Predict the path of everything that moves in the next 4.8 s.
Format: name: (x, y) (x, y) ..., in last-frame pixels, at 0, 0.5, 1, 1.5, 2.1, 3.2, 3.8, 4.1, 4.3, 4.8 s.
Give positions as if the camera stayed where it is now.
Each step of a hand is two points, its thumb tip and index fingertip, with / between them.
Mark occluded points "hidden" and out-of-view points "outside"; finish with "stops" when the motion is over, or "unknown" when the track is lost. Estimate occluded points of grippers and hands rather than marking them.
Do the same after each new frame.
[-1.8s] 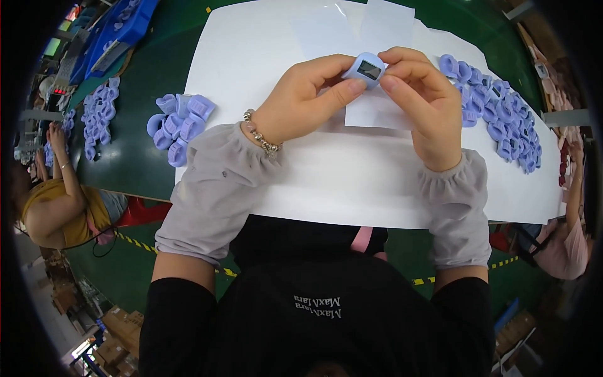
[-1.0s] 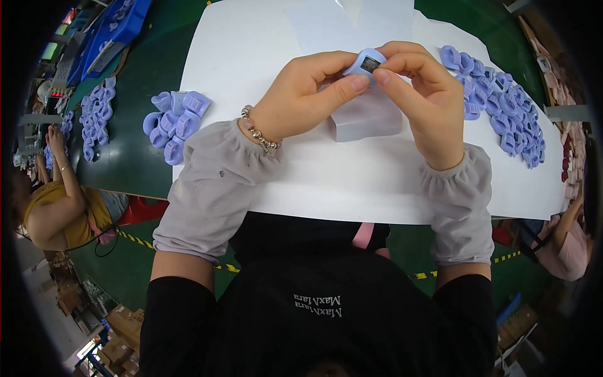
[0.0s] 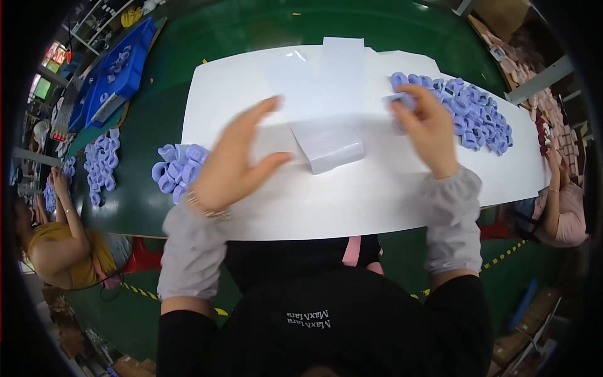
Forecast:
lavender finger counter: (403, 101) (407, 120) stops
lavender finger counter: hidden hidden hidden (311, 110) (316, 110) (294, 87) (309, 89) (307, 92) stops
white sheet of protective films: (330, 137) (330, 137) (317, 136) (318, 136) (318, 136) (318, 136) (315, 120) (314, 121) (312, 123) (309, 129)
left hand: (280, 157)/(271, 105) (210, 174)/(189, 133) (234, 115)/(226, 106) (302, 108)/(313, 96) (300, 108)/(304, 103) (295, 97)/(304, 93) (316, 124)/(308, 93) (312, 119)/(307, 96) stops
right hand: (397, 108)/(400, 91) (432, 127)/(437, 107) (346, 155)/(333, 129) (319, 124)/(311, 93) (322, 127)/(320, 100) (341, 120)/(342, 103) (329, 117)/(322, 97) (337, 114)/(331, 104) (338, 113)/(334, 107) (338, 121)/(339, 116)

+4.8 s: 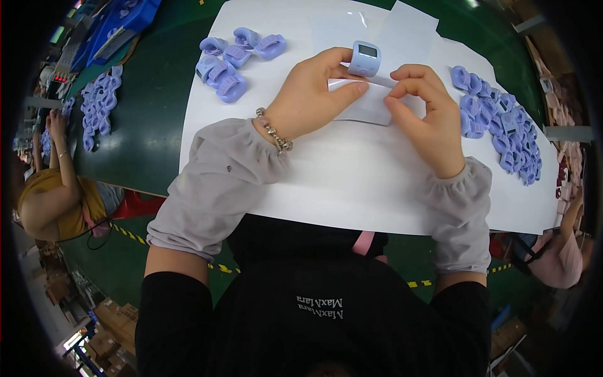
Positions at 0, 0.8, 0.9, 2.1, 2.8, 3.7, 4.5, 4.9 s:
lavender finger counter: (366, 58) (382, 85) (382, 85) (513, 96) (488, 155) stops
lavender finger counter: (270, 46) (270, 46) (270, 46) (270, 46) (373, 92) (380, 72) (378, 78) (378, 78)
white sheet of protective films: (364, 102) (366, 136) stops
left hand: (365, 89)/(363, 63) (375, 103)/(377, 88) (376, 103)/(377, 88) (286, 49)/(269, 28) (356, 86)/(366, 75) (369, 86)/(377, 70) (369, 92)/(380, 82) (367, 93)/(379, 83)
right hand: (395, 101)/(397, 96) (394, 98)/(396, 92) (394, 98)/(396, 92) (501, 91)/(460, 49) (367, 117)/(369, 68) (387, 99)/(392, 75) (385, 102)/(382, 61) (383, 102)/(382, 62)

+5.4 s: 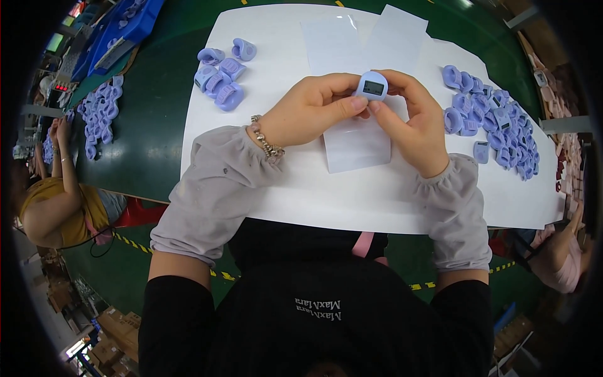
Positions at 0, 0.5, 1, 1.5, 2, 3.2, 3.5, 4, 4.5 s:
lavender finger counter: (372, 87) (374, 86) (338, 55) (341, 53) (347, 59) (371, 88) stops
white sheet of protective films: (357, 139) (357, 139) (351, 123) (362, 100) (361, 104) (364, 132) stops
left hand: (362, 102)/(375, 90) (363, 102)/(375, 89) (346, 67)/(346, 65) (358, 88)/(348, 58) (358, 90)/(352, 64) (364, 107)/(369, 89) (365, 107)/(370, 89) (364, 109)/(369, 91) (369, 109)/(373, 92)
right hand: (375, 107)/(374, 74) (375, 107)/(375, 69) (371, 130)/(365, 108) (384, 94)/(383, 81) (381, 100)/(384, 94) (384, 101)/(386, 97) (384, 102)/(387, 96) (384, 102)/(387, 96) (382, 98)/(382, 84)

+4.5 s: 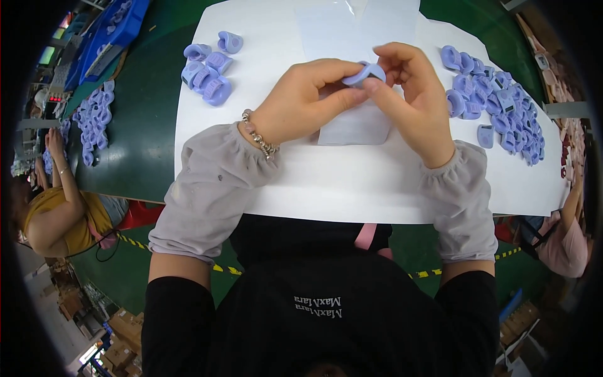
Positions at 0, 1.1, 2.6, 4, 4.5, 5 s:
lavender finger counter: (229, 41) hidden (373, 71) (374, 68) (369, 59) (338, 34)
white sheet of protective films: (355, 121) (355, 121) (355, 121) (355, 121) (355, 121) (372, 86)
left hand: (361, 95)/(365, 76) (233, 36)/(221, 35) (368, 85)/(380, 83) (366, 85)/(380, 79) (363, 77)/(375, 73) (349, 54)/(349, 44)
right hand: (374, 83)/(374, 67) (379, 80)/(370, 73) (374, 95)/(364, 44) (380, 88)/(374, 51) (377, 90)/(373, 44) (370, 104)/(373, 81)

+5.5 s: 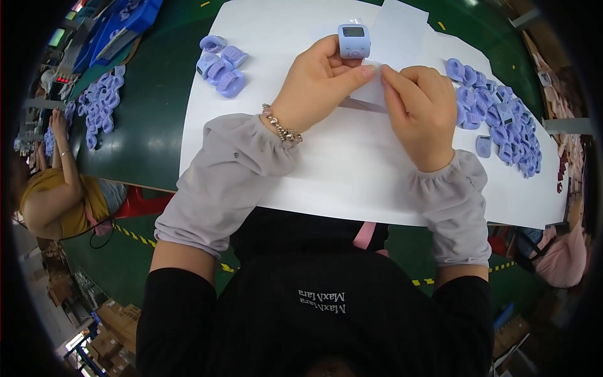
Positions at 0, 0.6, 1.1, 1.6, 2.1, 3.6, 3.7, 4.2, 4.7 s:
lavender finger counter: (354, 41) (381, 72) (382, 78) (384, 79) hidden hidden hidden hidden hidden
lavender finger counter: (231, 84) (231, 84) (231, 84) (231, 84) hidden (351, 44) (351, 45) (344, 38) (349, 37)
white sheet of protective films: (371, 90) (377, 132) (377, 132) (377, 132) (377, 132) (365, 107) (365, 102) (372, 84) (365, 72)
left hand: (371, 73)/(364, 48) (378, 89)/(382, 78) (377, 97)/(382, 85) (379, 99)/(383, 85) (284, 71)/(265, 58) (346, 49)/(362, 53) (344, 48)/(360, 53) (365, 79)/(351, 48) (353, 82)/(350, 41)
right hand: (390, 83)/(388, 71) (396, 90)/(398, 84) (394, 92)/(398, 86) (392, 85)/(389, 77) (477, 97)/(484, 82) (375, 118)/(376, 100) (376, 108)/(378, 91) (400, 68)/(401, 58) (399, 66)/(387, 53)

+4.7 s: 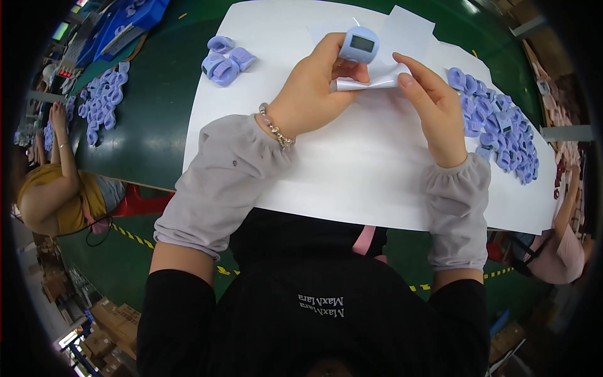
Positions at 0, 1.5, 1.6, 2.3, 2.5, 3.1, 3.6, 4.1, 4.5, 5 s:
lavender finger counter: (360, 45) (363, 44) (361, 43) (370, 70) (379, 78) (387, 79) (386, 80) (390, 81) (383, 76) (393, 90)
white sheet of protective films: (374, 80) (372, 91) (371, 91) (350, 139) stops
left hand: (361, 89)/(360, 48) (365, 81)/(355, 46) (363, 79)/(354, 47) (367, 85)/(365, 64) (376, 91)/(380, 76) (380, 95)/(380, 79) (378, 95)/(379, 79) (379, 95)/(382, 81) (370, 82)/(377, 74) (380, 100)/(388, 86)
right hand: (406, 75)/(394, 62) (396, 86)/(388, 71) (396, 87)/(388, 72) (404, 93)/(406, 86) (400, 94)/(398, 86) (399, 92)/(397, 88) (397, 94)/(397, 89) (399, 90)/(401, 81) (387, 94)/(385, 57) (380, 107)/(380, 67)

